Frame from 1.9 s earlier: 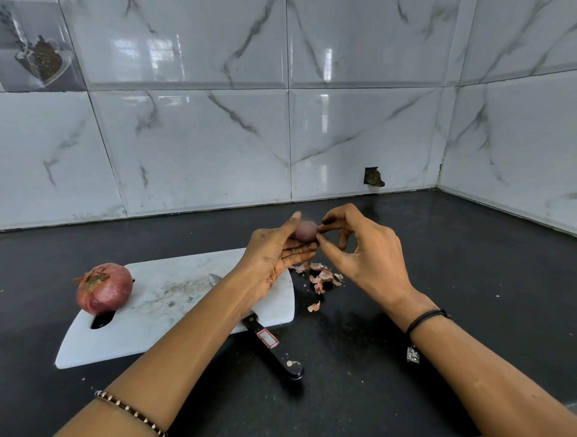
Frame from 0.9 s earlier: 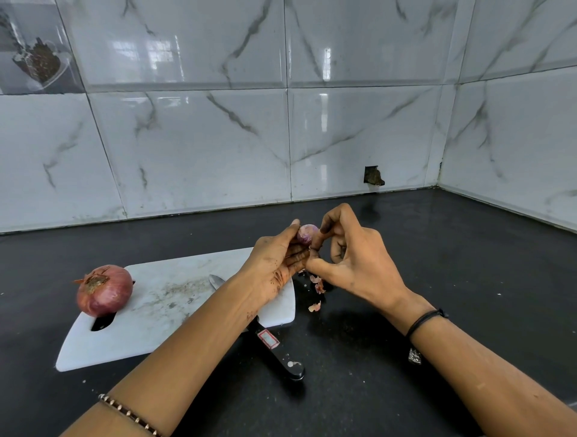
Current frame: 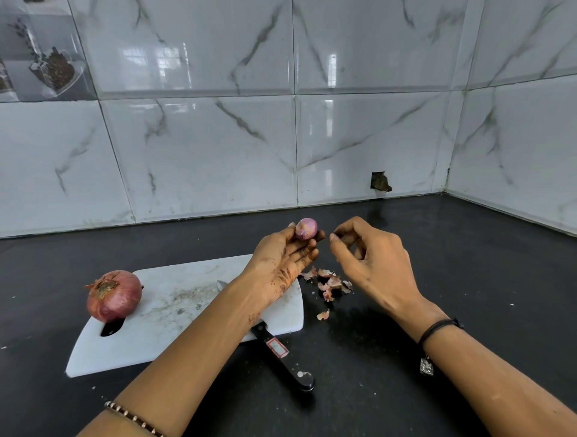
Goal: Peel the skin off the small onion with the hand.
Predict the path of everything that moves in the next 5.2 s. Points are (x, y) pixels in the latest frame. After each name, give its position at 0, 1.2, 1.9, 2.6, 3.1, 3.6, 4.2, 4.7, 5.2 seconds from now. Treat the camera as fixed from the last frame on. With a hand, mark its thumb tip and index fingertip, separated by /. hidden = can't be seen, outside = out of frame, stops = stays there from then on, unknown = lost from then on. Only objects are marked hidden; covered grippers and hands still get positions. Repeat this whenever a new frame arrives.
small purple onion: (307, 229) (323, 226) (321, 222) (315, 222) (322, 224) (321, 223) (307, 224) (312, 225) (324, 232)
left hand: (299, 228)/(314, 231) (317, 242)/(332, 226) (311, 219)/(327, 220) (304, 217)/(321, 222) (314, 218)/(327, 226) (319, 224)/(322, 217) (292, 208)/(312, 227) (302, 211)/(315, 224) (313, 222)/(332, 234)
right hand: (332, 237)/(335, 237) (320, 242)/(332, 239) (335, 229)/(334, 225) (327, 243)/(329, 243) (332, 232)/(331, 231) (334, 229)/(328, 240) (335, 234)/(336, 231) (338, 223)/(337, 227) (323, 235)/(335, 241)

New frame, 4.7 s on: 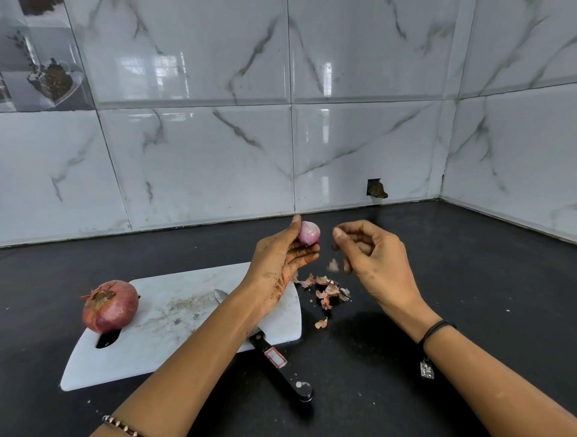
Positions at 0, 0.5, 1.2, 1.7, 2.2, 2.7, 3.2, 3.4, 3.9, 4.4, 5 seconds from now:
small purple onion: (309, 233) (321, 240) (321, 237) (317, 250) (317, 257) (314, 247) (320, 251) (317, 248) (312, 237) (322, 240) (318, 236)
left hand: (299, 219)/(312, 232) (310, 230)/(329, 242) (312, 225)/(330, 237) (323, 230)/(325, 250) (324, 238)/(323, 259) (317, 230)/(320, 248) (324, 233)/(327, 250) (317, 232)/(320, 247) (303, 226)/(318, 236) (311, 226)/(327, 238) (303, 227)/(326, 232)
right hand: (334, 231)/(334, 235) (320, 243)/(332, 248) (334, 237)/(333, 232) (325, 246)/(326, 239) (328, 251)/(328, 246) (328, 244)/(328, 238) (329, 247)/(335, 246) (335, 242)/(342, 244) (333, 233)/(331, 234) (335, 233)/(340, 247) (329, 236)/(336, 231)

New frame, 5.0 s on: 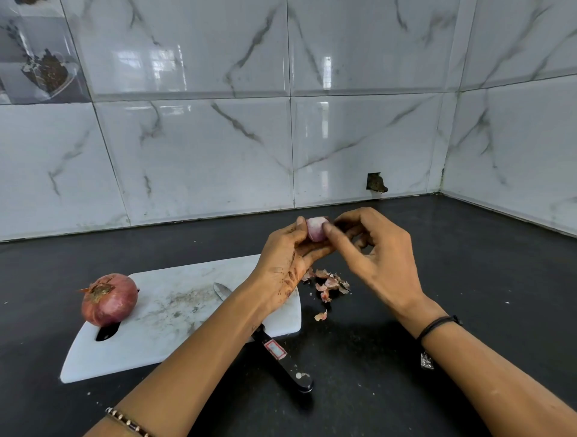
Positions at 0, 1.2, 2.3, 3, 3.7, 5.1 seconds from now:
left hand: (303, 220)/(325, 225) (305, 220)/(325, 218) (305, 216)/(327, 224) (310, 220)/(324, 218) (313, 220)/(328, 228) (316, 218)/(329, 231)
right hand: (329, 229)/(336, 223) (318, 242)/(334, 229) (319, 238)/(337, 232) (332, 235)/(331, 227) (335, 239)/(344, 248) (342, 228)/(338, 232)

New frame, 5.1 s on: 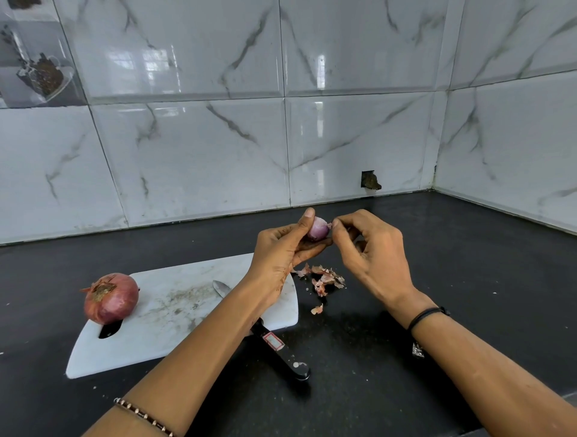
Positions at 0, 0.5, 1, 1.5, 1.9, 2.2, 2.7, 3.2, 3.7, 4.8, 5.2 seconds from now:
small purple onion: (317, 229) (310, 232) (304, 228) (307, 224) (309, 226) (311, 227) (318, 223) (316, 227) (320, 235) (316, 240) (314, 238)
left hand: (311, 215)/(324, 227) (308, 215)/(314, 228) (296, 212)/(307, 227) (298, 222)/(314, 227) (301, 224)/(319, 229) (302, 222)/(321, 228) (310, 230)/(319, 213) (309, 223)/(318, 214) (316, 228)/(322, 226) (310, 232)/(319, 232) (308, 226)/(321, 229)
right hand: (336, 225)/(333, 229) (340, 222)/(341, 228) (326, 244)/(321, 237) (336, 226)/(329, 222) (327, 231)/(324, 218) (319, 235)/(319, 218) (333, 224)/(329, 220) (328, 229)/(326, 222) (327, 233)/(327, 226) (322, 237)/(323, 236) (321, 234)/(321, 235)

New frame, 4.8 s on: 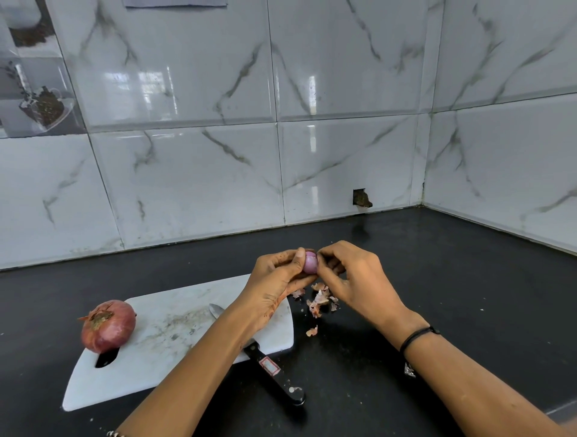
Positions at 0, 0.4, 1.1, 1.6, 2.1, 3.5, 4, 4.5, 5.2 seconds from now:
small purple onion: (309, 262) (308, 260) (306, 252) (305, 251) (309, 257) (294, 264) (294, 263) (294, 252) (296, 246)
left hand: (304, 254)/(312, 253) (302, 249)/(314, 251) (296, 245)/(311, 245) (300, 243)/(307, 242) (302, 246)/(313, 251) (302, 253)/(301, 256) (305, 259)/(303, 257) (292, 244)/(298, 247) (285, 233)/(301, 243)
right hand: (315, 260)/(316, 258) (314, 257)/(314, 257) (322, 252)/(320, 249) (314, 261)/(314, 257) (312, 266)/(322, 263) (318, 263)/(327, 260) (314, 263)/(320, 260) (309, 278)/(316, 273) (321, 263)/(313, 256)

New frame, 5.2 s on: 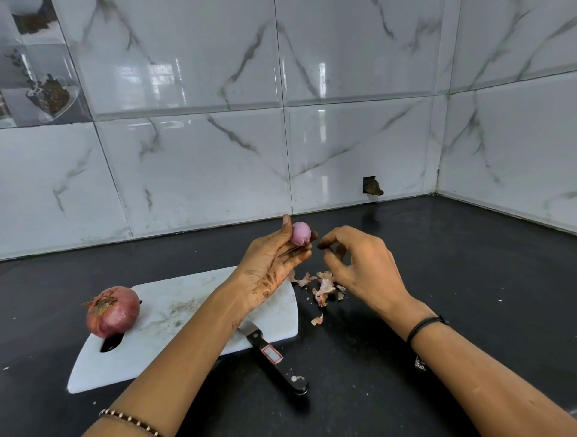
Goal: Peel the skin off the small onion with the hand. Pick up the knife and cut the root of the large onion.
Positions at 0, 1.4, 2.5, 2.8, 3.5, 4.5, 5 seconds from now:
small purple onion: (301, 233) (219, 271) (107, 335) stops
large red onion: (113, 312) (113, 312) (110, 273) (142, 281) (233, 296) (263, 279) (262, 277)
black-handled knife: (261, 343) (261, 343) (261, 343) (274, 330) (305, 301) (308, 298) (311, 297)
left hand: (290, 220)/(307, 230) (206, 252)/(208, 248) (140, 279)/(124, 251) (168, 289)/(155, 255) (254, 314)/(245, 272) (279, 302)/(268, 248) (277, 295)/(267, 247)
right hand: (327, 250)/(319, 243) (204, 281)/(222, 264) (89, 347)/(120, 324) (161, 325)/(178, 316) (309, 292)/(317, 310) (307, 287)/(294, 285) (318, 281)/(302, 304)

